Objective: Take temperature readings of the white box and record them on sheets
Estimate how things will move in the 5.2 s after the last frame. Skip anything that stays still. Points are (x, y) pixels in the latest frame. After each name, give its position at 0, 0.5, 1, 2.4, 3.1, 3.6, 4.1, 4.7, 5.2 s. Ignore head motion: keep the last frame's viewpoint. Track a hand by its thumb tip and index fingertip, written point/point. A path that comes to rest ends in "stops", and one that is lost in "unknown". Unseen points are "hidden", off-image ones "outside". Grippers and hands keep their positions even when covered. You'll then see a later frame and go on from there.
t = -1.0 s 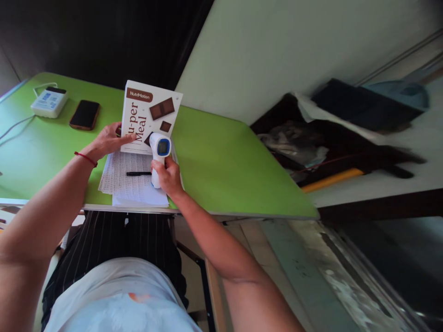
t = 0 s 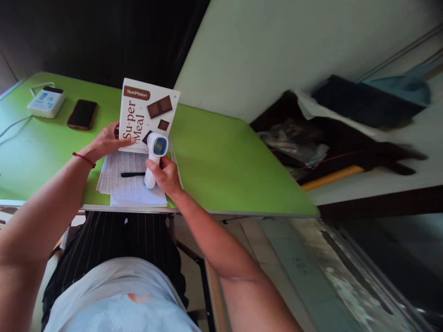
white Su-per Meal box: (147, 116) (147, 116) (147, 116) hidden (136, 115) stops
white and blue infrared thermometer: (154, 157) (154, 158) (154, 158) (161, 147) (167, 156) (170, 161) stops
black pen: (138, 174) (138, 174) (138, 174) (138, 174) (138, 174) (151, 160) (178, 187) (172, 189) (172, 188)
right hand: (145, 161)/(149, 165) (145, 159)/(149, 166) (144, 159)/(148, 165) (156, 157)/(161, 145) (165, 161)/(166, 153) (160, 170)/(158, 172) (154, 185)/(154, 188) (151, 186)/(153, 192) (151, 186)/(153, 192)

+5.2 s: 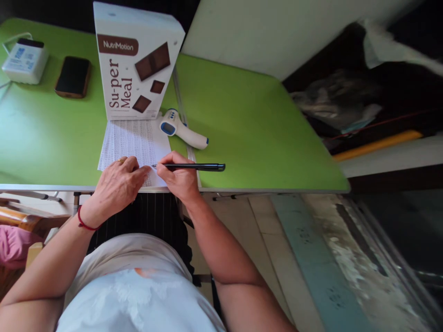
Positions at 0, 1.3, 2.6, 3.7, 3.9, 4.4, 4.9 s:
black pen: (189, 166) (192, 166) (194, 165) (192, 165) (193, 165) (167, 140) (142, 154)
left hand: (143, 174)/(144, 176) (145, 173)/(145, 175) (145, 173)/(145, 175) (145, 173)/(146, 175) (145, 174)/(146, 174) (134, 182)/(134, 187) unknown
right hand: (157, 163)/(159, 170) (161, 163)/(162, 168) (162, 162)/(165, 168) (162, 162)/(164, 168) (162, 162)/(164, 168) (171, 147)/(166, 146) (162, 147)/(156, 141)

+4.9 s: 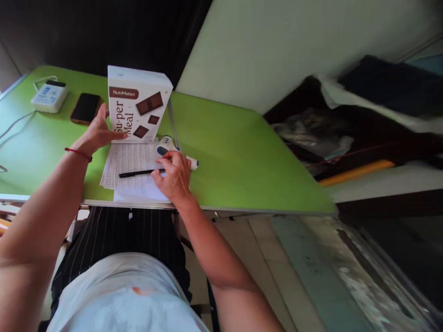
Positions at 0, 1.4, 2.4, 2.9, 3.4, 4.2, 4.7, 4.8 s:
white and blue infrared thermometer: (172, 150) (151, 148) (151, 149) (152, 148) (166, 142) (175, 157) stops
black pen: (142, 172) (136, 173) (136, 173) (136, 173) (136, 173) (136, 173) (158, 170) (157, 169)
right hand: (161, 167)/(156, 162) (145, 148)/(147, 159) (143, 149)/(146, 159) (144, 148)/(147, 159) (157, 144)/(157, 153) (163, 168)/(160, 162) (166, 168)/(167, 164) (169, 168)/(171, 163)

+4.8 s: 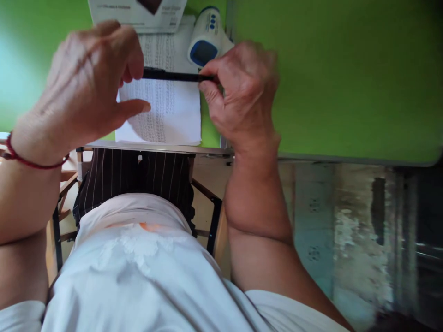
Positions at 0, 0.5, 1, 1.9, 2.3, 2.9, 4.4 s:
black pen: (176, 77) hidden hidden (240, 96) (242, 95) (248, 92) hidden
left hand: (155, 97)/(133, 74) (152, 138)/(156, 139) (162, 151)/(160, 130) (159, 147)/(158, 130) stops
right hand: (192, 86)/(196, 78) (201, 80)/(208, 89) (183, 108)/(186, 121) (173, 112)/(182, 125) (175, 110)/(183, 123) (176, 111)/(184, 123) (182, 111)/(188, 124)

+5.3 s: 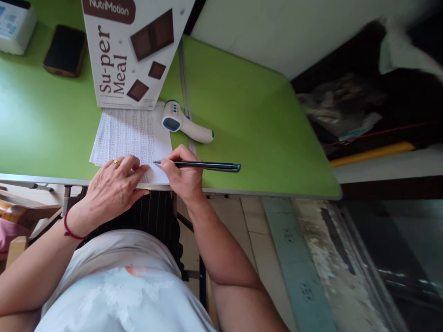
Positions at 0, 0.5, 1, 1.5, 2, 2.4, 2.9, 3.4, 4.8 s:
white Su-per Meal box: (134, 48) (134, 48) (130, 36) (127, 6) (151, 41) (150, 35) (150, 40) (150, 37) (125, 21)
white and blue infrared thermometer: (186, 124) (186, 124) (180, 122) (188, 95) (158, 124) (158, 121) (157, 120) (157, 120) (179, 120)
black pen: (198, 165) (154, 141) (135, 138) stops
left hand: (145, 186)/(147, 170) (109, 160)/(108, 156) (123, 96)/(102, 68) (128, 80)/(120, 78) (134, 93)/(126, 89) (135, 100)/(123, 87) (133, 101)/(118, 83) (132, 102)/(121, 86) (117, 88)/(97, 62)
right hand: (163, 157)/(169, 166) (172, 142)/(167, 141) (174, 131)/(174, 117) (170, 112)/(174, 110) (147, 124)/(149, 127) (146, 123)/(150, 129) (146, 122)/(149, 128) (143, 124)/(147, 130) (169, 136)/(177, 124)

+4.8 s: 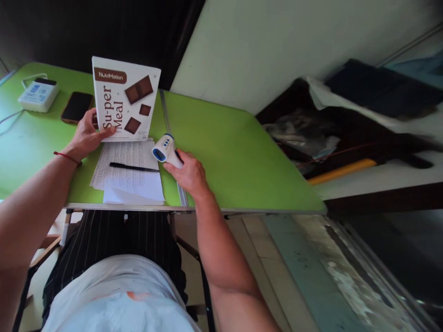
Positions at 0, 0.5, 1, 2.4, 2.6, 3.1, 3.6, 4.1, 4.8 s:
black pen: (134, 168) (134, 168) (143, 154) (171, 193) (171, 193) (171, 192) (173, 192) (173, 193) (177, 193)
left hand: (119, 131)/(105, 114) (114, 140)/(101, 122) (134, 200)/(136, 203) (140, 203)/(142, 198) stops
right hand: (162, 164)/(169, 154) (165, 159)/(165, 150) (154, 169)/(153, 171) (149, 187)/(151, 194) (149, 188)/(151, 193) (150, 187)/(151, 193) (150, 187)/(153, 193) (149, 187)/(153, 193) (154, 187)/(155, 193)

